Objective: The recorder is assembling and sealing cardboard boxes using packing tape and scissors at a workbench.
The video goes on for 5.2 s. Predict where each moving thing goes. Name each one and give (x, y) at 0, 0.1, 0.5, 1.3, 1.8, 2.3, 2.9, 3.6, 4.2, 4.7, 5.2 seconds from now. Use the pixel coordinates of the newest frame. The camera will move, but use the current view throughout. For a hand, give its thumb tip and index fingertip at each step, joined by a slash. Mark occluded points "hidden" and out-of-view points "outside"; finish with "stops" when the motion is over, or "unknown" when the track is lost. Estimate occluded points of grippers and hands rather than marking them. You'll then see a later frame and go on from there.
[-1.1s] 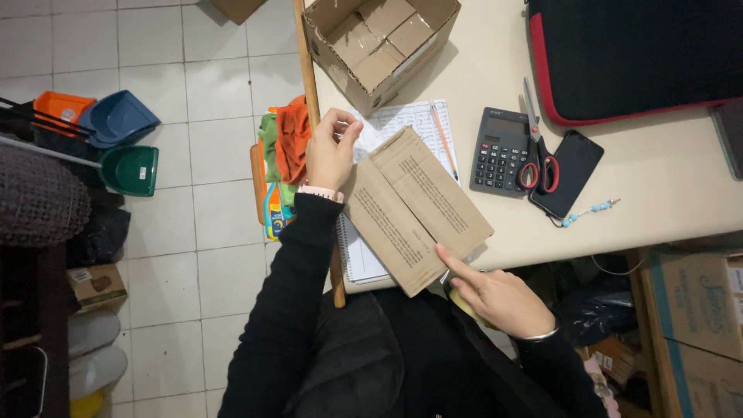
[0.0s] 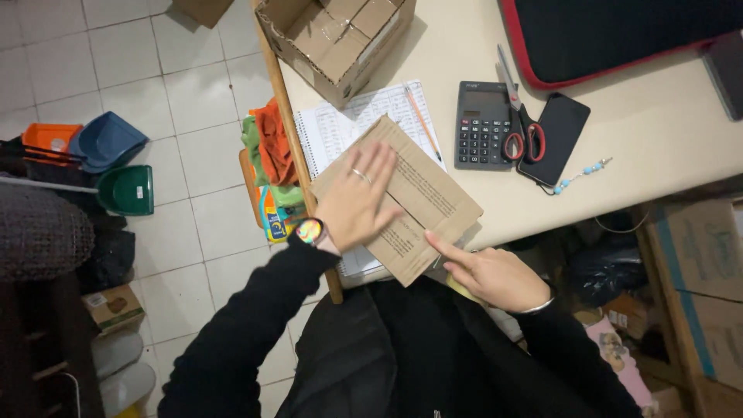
closed cardboard box with printed flaps: (397, 199) (399, 198) (410, 196) (434, 197) (449, 214) (449, 214) (449, 214) (449, 214) (449, 214) (420, 204) (414, 196)
yellowish packing tape roll: (460, 287) (460, 288) (460, 286) (457, 272) (453, 273) (445, 278) (441, 294) (440, 295) (404, 312) (389, 303) (384, 306)
red and black scissors: (519, 116) (519, 116) (519, 116) (519, 116) (538, 97) (556, 114) (503, 266) (495, 253) (589, 168) (567, 146) (567, 146)
left hand: (401, 204)/(386, 147) (417, 235)/(407, 174) (399, 230)/(390, 164) (416, 273)/(455, 240) (422, 289)/(417, 276) (455, 291)/(429, 274) (443, 293)/(434, 287) (441, 295)/(413, 278) (405, 304)/(404, 289) (383, 281)/(385, 244) (381, 281)/(380, 242)
right hand: (449, 268)/(429, 229) (447, 268)/(428, 228) (444, 268)/(427, 228) (447, 264)/(469, 215) (544, 127)/(562, 111) (556, 143)/(562, 116) (539, 299)/(502, 246) (531, 272)/(495, 234) (610, 188)/(578, 154) (437, 244)/(416, 210) (430, 253)/(408, 211)

